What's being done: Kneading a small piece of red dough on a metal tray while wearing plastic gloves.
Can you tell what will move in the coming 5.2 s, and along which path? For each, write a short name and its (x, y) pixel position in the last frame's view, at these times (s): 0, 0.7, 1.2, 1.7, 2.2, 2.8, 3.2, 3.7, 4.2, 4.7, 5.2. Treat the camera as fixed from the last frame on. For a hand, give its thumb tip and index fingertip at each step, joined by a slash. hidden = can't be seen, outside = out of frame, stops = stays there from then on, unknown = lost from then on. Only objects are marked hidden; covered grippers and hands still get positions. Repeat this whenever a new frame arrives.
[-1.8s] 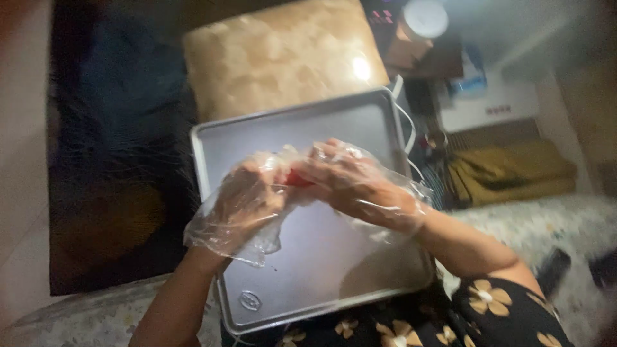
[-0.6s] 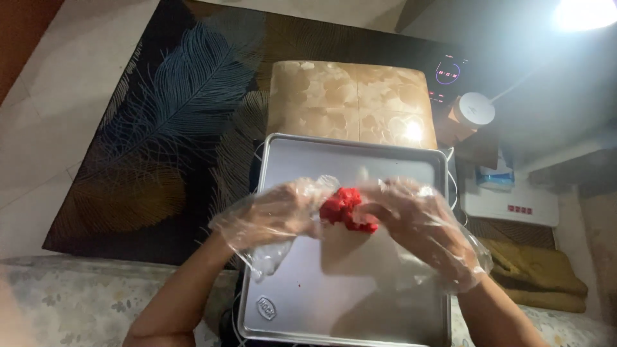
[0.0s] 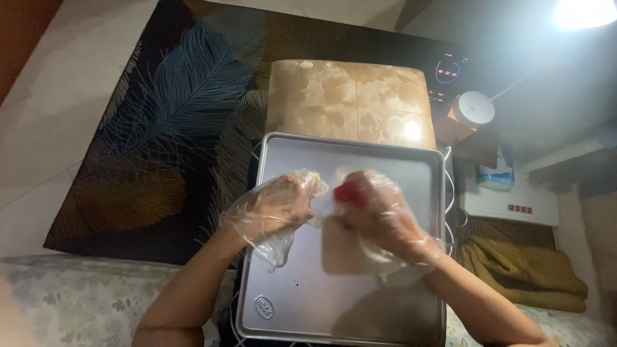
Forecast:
small lump of red dough: (349, 195) (339, 199) (352, 203) (351, 215) (349, 217) (353, 213) (346, 210) (326, 219) (336, 217) (346, 216) (355, 214)
left hand: (315, 220)/(292, 199) (323, 213)/(301, 214) (342, 199)/(344, 200) (295, 217)/(318, 214) (278, 214)/(306, 200) (276, 203)/(308, 192) (310, 185)/(330, 187) (273, 195)/(304, 184) (290, 180)/(323, 175) (288, 180)/(323, 167) (281, 194)/(319, 168)
right hand: (340, 212)/(340, 182) (356, 230)/(337, 207) (355, 218)/(349, 199) (369, 238)/(353, 193) (358, 224)/(349, 207) (416, 250)/(369, 210) (364, 206)/(349, 209) (324, 256)/(312, 217) (332, 257)/(327, 247) (358, 231)/(333, 216) (344, 254)/(344, 236)

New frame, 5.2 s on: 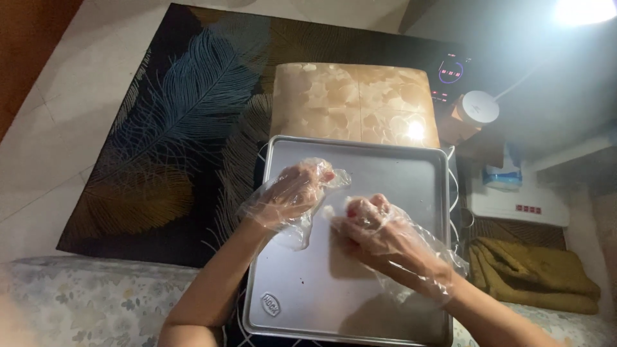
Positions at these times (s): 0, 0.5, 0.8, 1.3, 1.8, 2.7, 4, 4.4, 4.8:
small lump of red dough: (356, 209) (339, 218) (355, 211) (356, 217) (358, 223) hidden hidden (354, 215) hidden
left hand: (282, 189)/(319, 164) (278, 204)/(316, 168) (359, 237)/(358, 190) (370, 229)/(376, 220) (366, 232)/(361, 225) (361, 237)/(383, 227) (367, 222)/(349, 220) (326, 201)/(346, 196) (304, 256)/(345, 220)
right hand: (346, 249)/(345, 231) (336, 232)/(327, 194) (396, 180)/(384, 163) (379, 192)/(377, 189) (388, 186)/(376, 187) (387, 190)/(380, 193) (393, 192)/(381, 194) (390, 199)/(383, 198) (389, 197)/(387, 190)

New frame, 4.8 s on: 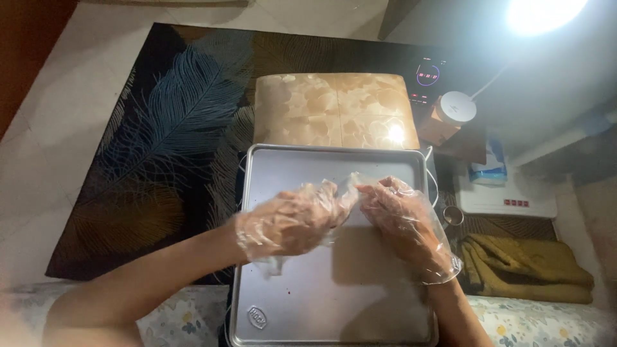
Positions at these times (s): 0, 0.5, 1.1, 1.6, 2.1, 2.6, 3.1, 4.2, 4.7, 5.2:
small lump of red dough: hidden hidden hidden hidden hidden hidden (336, 227) (338, 221) (314, 238) (314, 238)
left hand: (281, 269)/(319, 230) (335, 230)/(336, 218) (349, 249)/(339, 235) (345, 237)/(341, 235) (339, 242)/(341, 236) (335, 222)/(337, 227) (331, 233)/(333, 224) (331, 220)/(329, 196) (342, 86)/(323, 51) (310, 96)/(291, 35)
right hand: (368, 204)/(366, 196) (372, 203)/(361, 194) (371, 192)/(359, 197) (366, 203)/(356, 199) (366, 199)/(355, 199) (372, 205)/(357, 197) (372, 202)/(358, 200) (369, 204)/(357, 198) (319, 191)/(325, 167) (366, 212)/(380, 198)

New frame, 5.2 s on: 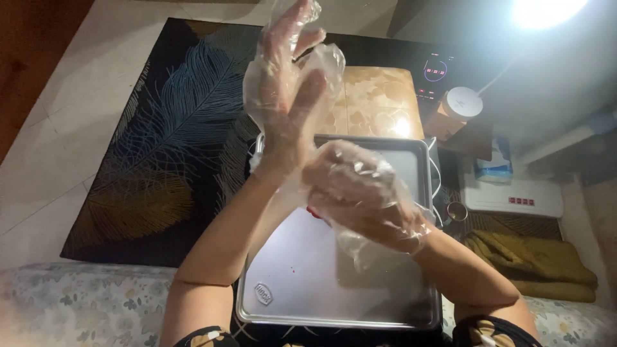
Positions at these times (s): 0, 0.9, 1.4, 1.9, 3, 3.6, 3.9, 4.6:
small lump of red dough: (316, 211) (320, 210) (326, 206) (334, 205) hidden (324, 194) hidden hidden
left hand: (318, 73)/(301, 17) (319, 197)/(316, 170) (310, 167)/(306, 170) (316, 179)/(307, 172) (315, 204)/(304, 168) (310, 221)/(304, 169) (307, 227)/(305, 168) (297, 242)/(306, 169)
right hand: (368, 185)/(381, 174) (309, 244)/(312, 211) (329, 199)/(315, 193) (324, 238)/(314, 186) (309, 239)/(304, 200) (329, 197)/(314, 184) (316, 223)/(309, 194) (318, 203)/(312, 194)

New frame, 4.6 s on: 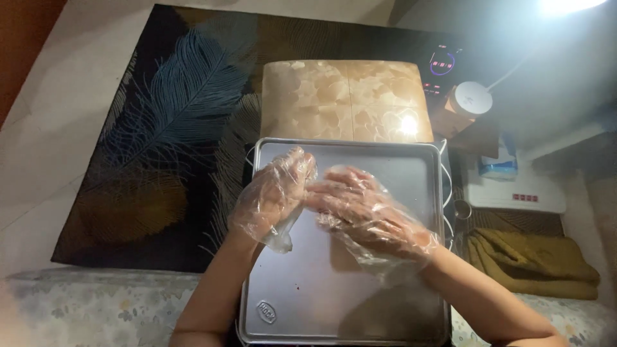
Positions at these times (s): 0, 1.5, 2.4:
left hand: (298, 256)/(307, 178) (352, 238)/(347, 231) (337, 201)/(343, 201)
right hand: (323, 222)/(316, 210) (372, 191)/(359, 166) (371, 192)/(358, 172)

